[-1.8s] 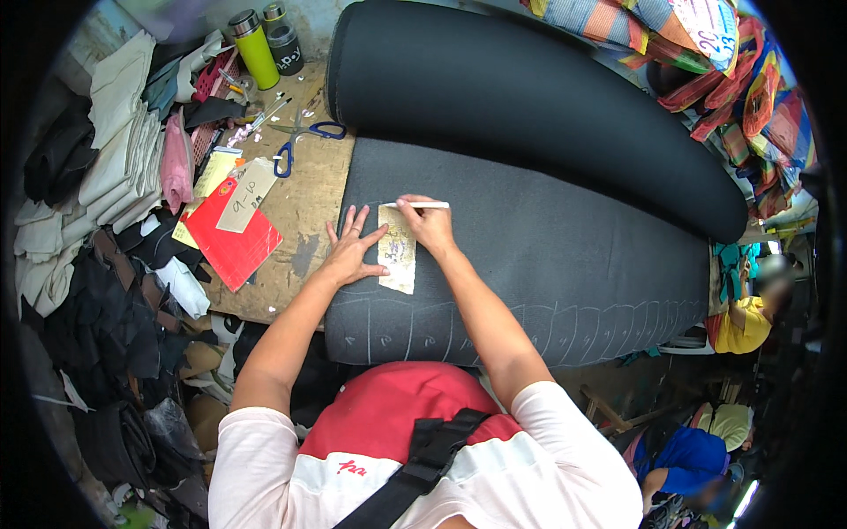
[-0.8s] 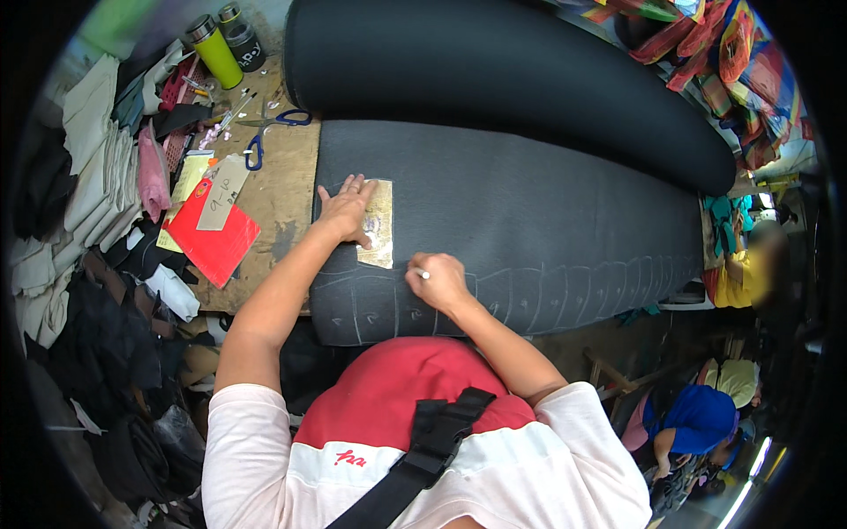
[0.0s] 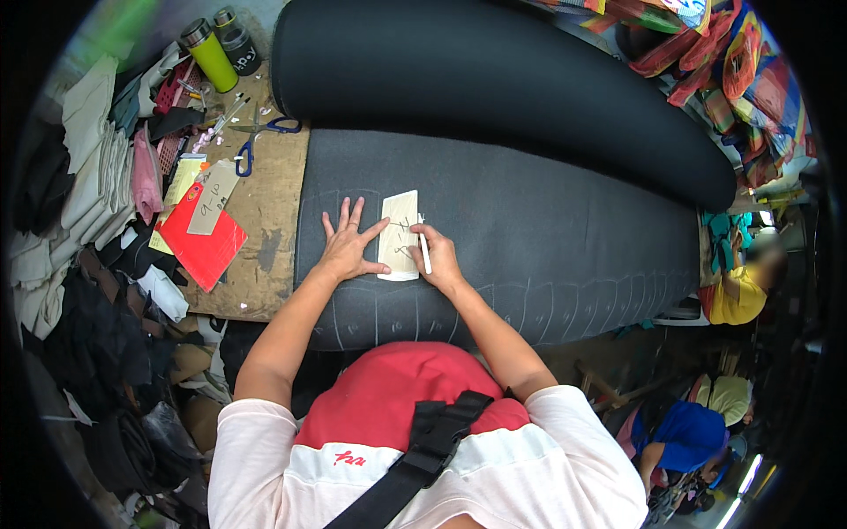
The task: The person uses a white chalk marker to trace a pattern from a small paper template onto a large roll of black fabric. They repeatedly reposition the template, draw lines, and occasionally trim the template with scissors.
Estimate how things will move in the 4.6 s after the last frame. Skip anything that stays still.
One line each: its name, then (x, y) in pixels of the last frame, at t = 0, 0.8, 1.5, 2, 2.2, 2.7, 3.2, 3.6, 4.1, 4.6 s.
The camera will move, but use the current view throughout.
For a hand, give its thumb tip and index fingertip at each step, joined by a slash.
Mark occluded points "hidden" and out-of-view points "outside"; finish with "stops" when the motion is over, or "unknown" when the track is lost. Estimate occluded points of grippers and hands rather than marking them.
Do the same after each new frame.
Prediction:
small paper template: (398, 237) (398, 236) (398, 236) (399, 235) (456, 214) (430, 240) (429, 239) (429, 238) (428, 237) (505, 239)
white chalk marker: (423, 246) (418, 193) (431, 290) (488, 246) (504, 233) (469, 242) (460, 194) (461, 244) (466, 291) (539, 245)
right hand: (415, 244)/(415, 227) (401, 190)/(398, 193) (415, 282)/(415, 277) (467, 234)/(460, 235) (483, 223)/(476, 213) (456, 232)/(457, 222) (445, 193)/(442, 193) (453, 237)/(455, 236) (452, 283)/(452, 279) (523, 242)/(523, 225)

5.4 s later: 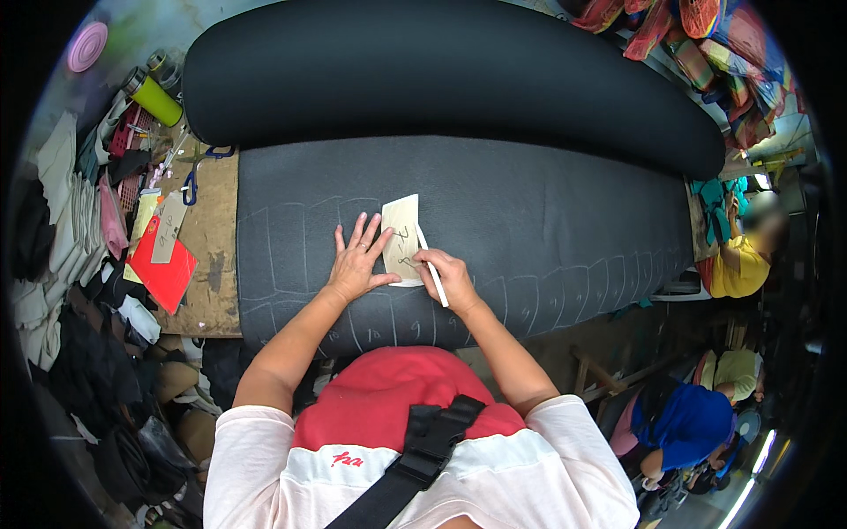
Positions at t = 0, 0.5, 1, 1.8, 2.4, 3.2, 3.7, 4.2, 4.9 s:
small paper template: (401, 239) (406, 245) (405, 239) (463, 218) (441, 238) (441, 235) (441, 234) (259, 239) (269, 237)
white chalk marker: (431, 268) (423, 204) (436, 246) (517, 239) (480, 247) (482, 289) (499, 279) (468, 265) (430, 241)
left hand: (399, 280)/(392, 228) (399, 279)/(398, 236) (396, 276)/(395, 234) (432, 231)/(441, 225) (438, 266)/(437, 222) unknown
right hand: (422, 264)/(419, 252) (403, 203)/(405, 200) (427, 234)/(428, 235) (504, 226)/(493, 219) (468, 229)/(469, 219) (466, 274)/(468, 274) (483, 272)/(481, 267) (452, 246)/(453, 244) (418, 229)/(419, 223)

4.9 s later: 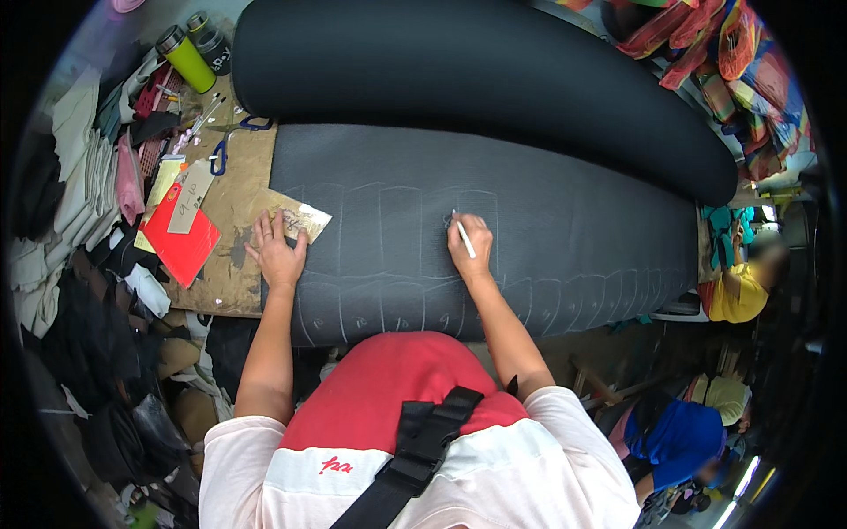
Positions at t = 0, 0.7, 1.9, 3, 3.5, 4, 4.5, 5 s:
small paper template: (298, 217) (290, 219) (280, 226) (527, 220) (529, 233) (499, 232) stops
white chalk marker: (464, 237) (381, 243) (320, 229) (570, 239) (553, 232) (535, 218) (522, 191) (536, 270)
left hand: (300, 233)/(278, 212) (306, 233)/(284, 210) (298, 230)/(272, 212) (503, 243)/(495, 211) (469, 233)/(472, 218) (493, 263)/(490, 218) stops
right hand: (454, 224)/(456, 218) (374, 229)/(372, 222) (304, 223)/(304, 218) (543, 232)/(542, 211) (537, 230)/(548, 211) (522, 208)/(522, 193) (510, 191)/(508, 190) (518, 265)/(517, 266)

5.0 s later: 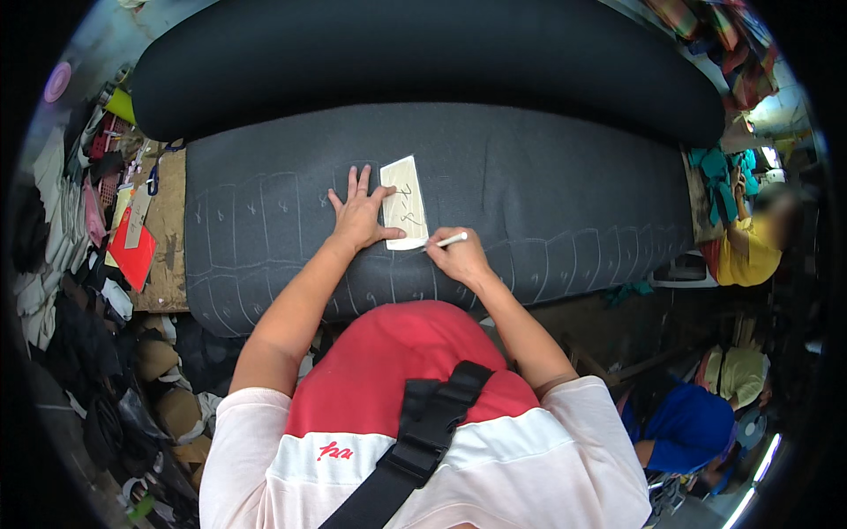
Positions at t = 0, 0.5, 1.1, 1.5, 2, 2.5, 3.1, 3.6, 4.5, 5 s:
small paper template: (404, 204) (405, 202) (443, 198) (440, 197) (441, 202) (438, 197) (444, 187) (442, 171) (469, 195) (470, 197)
white chalk marker: (447, 241) (492, 208) (477, 207) (469, 204) (448, 152) (478, 249) (524, 234) (551, 210) (492, 192) (499, 146)
left hand: (400, 239)/(390, 190) (393, 187)/(402, 154) (440, 241)/(432, 188) (433, 234)/(427, 190) (432, 233)/(426, 192) (430, 231)/(425, 191) (434, 210)/(426, 167) (447, 169)/(429, 151) (461, 222)/(453, 187) (466, 225)/(454, 192)
right hand: (421, 237)/(424, 238) (466, 195)/(460, 199) (460, 211)/(460, 191) (459, 199)/(457, 185) (436, 152)/(435, 153) (465, 232)/(466, 235) (504, 221)/(501, 218) (531, 192)/(521, 194) (484, 186)/(485, 171) (479, 146)/(477, 146)

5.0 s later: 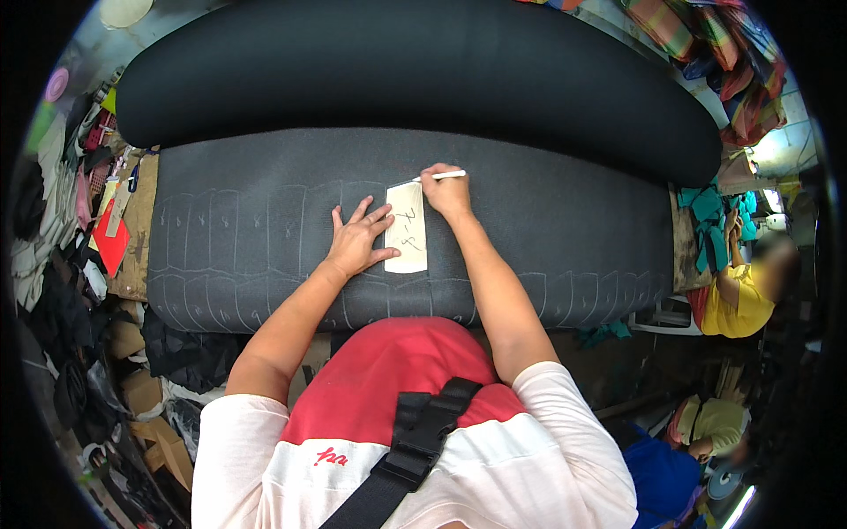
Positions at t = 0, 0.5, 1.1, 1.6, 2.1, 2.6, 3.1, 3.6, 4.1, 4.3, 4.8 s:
small paper template: (405, 227) (408, 227) (464, 201) (449, 225) (447, 226) (447, 225) (447, 225) (489, 214) (497, 221) (489, 226) (486, 228)
white chalk marker: (442, 176) (431, 273) (513, 220) (482, 229) (490, 180) (462, 276) (466, 283) (543, 250) (520, 233) (505, 233) (495, 180)
left hand: (397, 256)/(390, 221) (398, 243)/(395, 200) (448, 233)/(452, 226) (442, 254)/(439, 209) (439, 256)/(435, 212) unknown
right hand: (419, 174)/(419, 174) (411, 273)/(411, 271) (492, 215)/(488, 202) (471, 219)/(471, 207) (469, 179)/(468, 179) (447, 271)/(447, 269) (449, 277)/(450, 273) (533, 231)/(521, 229) (493, 235)/(501, 212) (498, 220)/(500, 207) (476, 177)/(475, 178)

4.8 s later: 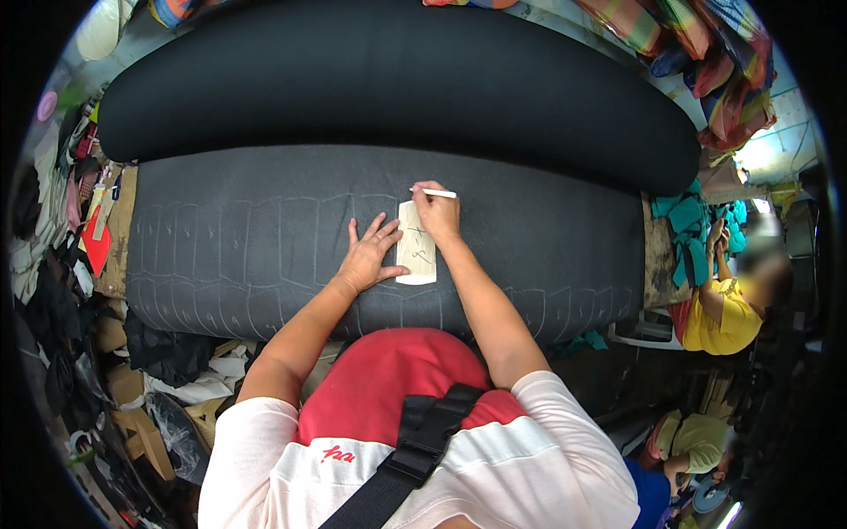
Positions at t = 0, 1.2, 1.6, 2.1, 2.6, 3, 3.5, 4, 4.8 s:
small paper template: (417, 242) (417, 240) (418, 236) (417, 239) (396, 265) stops
white chalk marker: (435, 192) (447, 241) (423, 289) (472, 261) (411, 271) (393, 296) (396, 292) (244, 260) (172, 263)
left hand: (406, 275)/(402, 232) (408, 272)/(411, 236) (407, 270)/(410, 235) (416, 259)/(411, 228) (395, 240)/(396, 205) (396, 267)/(376, 211) (374, 256)/(375, 226) (241, 263)/(242, 237) (166, 261)/(171, 251)
right hand: (414, 189)/(416, 189) (436, 228)/(438, 229) (407, 287)/(406, 284) (448, 247)/(454, 244) (465, 238)/(475, 218) (406, 256)/(394, 244) (391, 249)/(396, 248) (260, 278)/(258, 270) (183, 272)/(176, 267)

